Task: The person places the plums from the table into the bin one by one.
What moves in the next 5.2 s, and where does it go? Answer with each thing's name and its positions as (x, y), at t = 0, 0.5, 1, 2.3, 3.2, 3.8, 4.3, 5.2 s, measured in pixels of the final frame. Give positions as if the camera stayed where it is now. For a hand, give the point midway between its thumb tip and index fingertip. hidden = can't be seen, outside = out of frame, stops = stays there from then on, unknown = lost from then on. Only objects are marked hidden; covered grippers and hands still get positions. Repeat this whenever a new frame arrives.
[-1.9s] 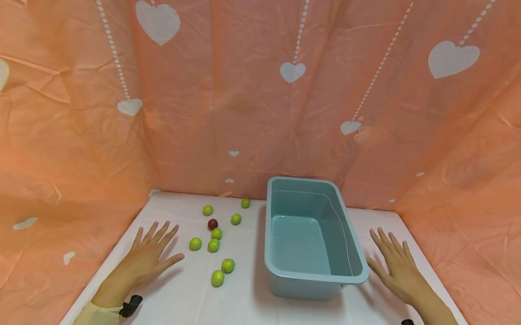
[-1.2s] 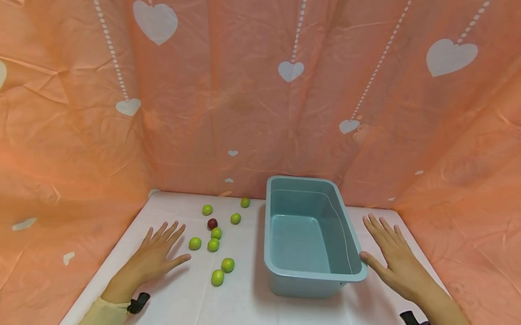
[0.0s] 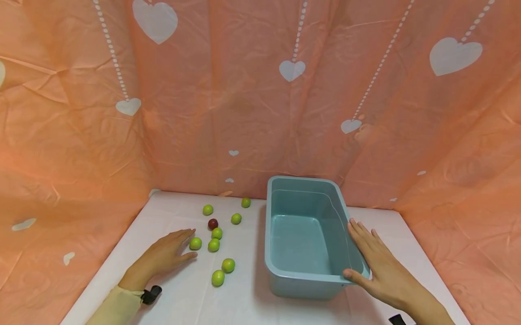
green plum: (195, 244) (195, 244) (196, 243) (205, 232) (229, 218) (248, 211) (264, 208) (293, 218)
left hand: (193, 244) (192, 245) (193, 246) (201, 233) (226, 220) (244, 213) (261, 210) (290, 221)

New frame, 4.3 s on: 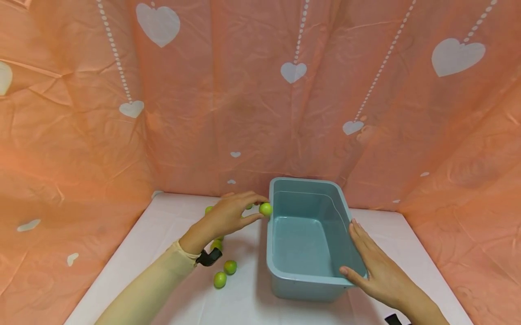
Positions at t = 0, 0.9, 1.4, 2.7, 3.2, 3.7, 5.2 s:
green plum: (265, 209) (295, 219) (302, 226) (307, 245) (296, 263) hidden hidden
left hand: (263, 212) (292, 222) (299, 229) (303, 246) (304, 245) (300, 230) (254, 202)

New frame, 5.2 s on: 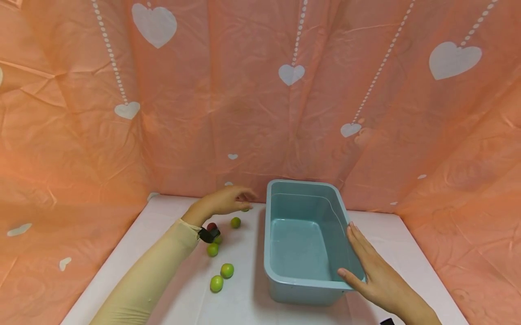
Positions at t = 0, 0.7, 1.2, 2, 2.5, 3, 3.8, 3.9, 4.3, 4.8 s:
green plum: (235, 222) (235, 222) (235, 222) (236, 222) (236, 222) (240, 216) (247, 205) (249, 202) (256, 198) (268, 198)
left hand: (252, 204) (238, 217) (235, 218) (234, 223) (234, 223) (237, 217) (244, 206) (246, 204) (255, 200) (265, 200)

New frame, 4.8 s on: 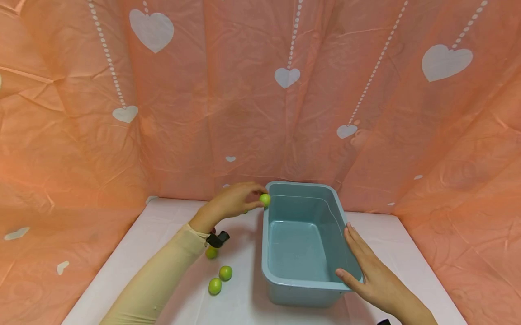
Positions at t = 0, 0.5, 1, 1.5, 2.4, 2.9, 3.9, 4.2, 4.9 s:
green plum: (265, 200) (279, 201) (291, 208) (296, 216) (301, 229) (303, 236) (304, 257) stops
left hand: (262, 201) (276, 204) (288, 211) (293, 220) (300, 232) (300, 240) (300, 248) (304, 243) (296, 223)

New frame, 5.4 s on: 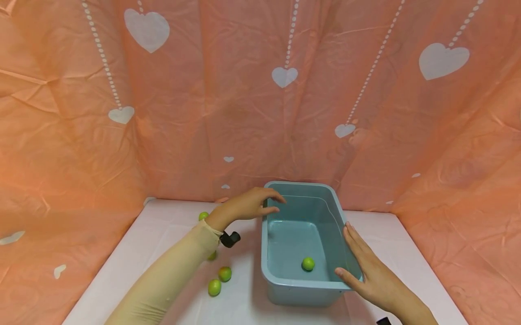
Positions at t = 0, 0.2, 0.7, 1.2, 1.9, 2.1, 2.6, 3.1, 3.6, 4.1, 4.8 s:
green plum: (242, 208) (242, 208) (242, 208) (242, 208) (242, 208) (242, 208) (243, 209) (242, 209) (242, 205) (245, 199) (253, 189)
left hand: (279, 210) (273, 205) (254, 197) (239, 202) (239, 207) (239, 209) (240, 211) (239, 210) (240, 207) (242, 200) (250, 191)

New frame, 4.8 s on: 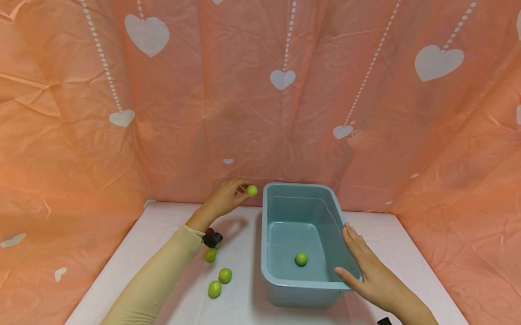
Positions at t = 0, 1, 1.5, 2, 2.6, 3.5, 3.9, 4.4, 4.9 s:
green plum: (252, 190) (274, 195) (283, 202) (296, 211) (301, 224) (303, 232) (301, 234) (299, 237) (296, 249)
left hand: (250, 192) (270, 197) (280, 204) (292, 213) (299, 227) (299, 234) (299, 236) (296, 237) (303, 231)

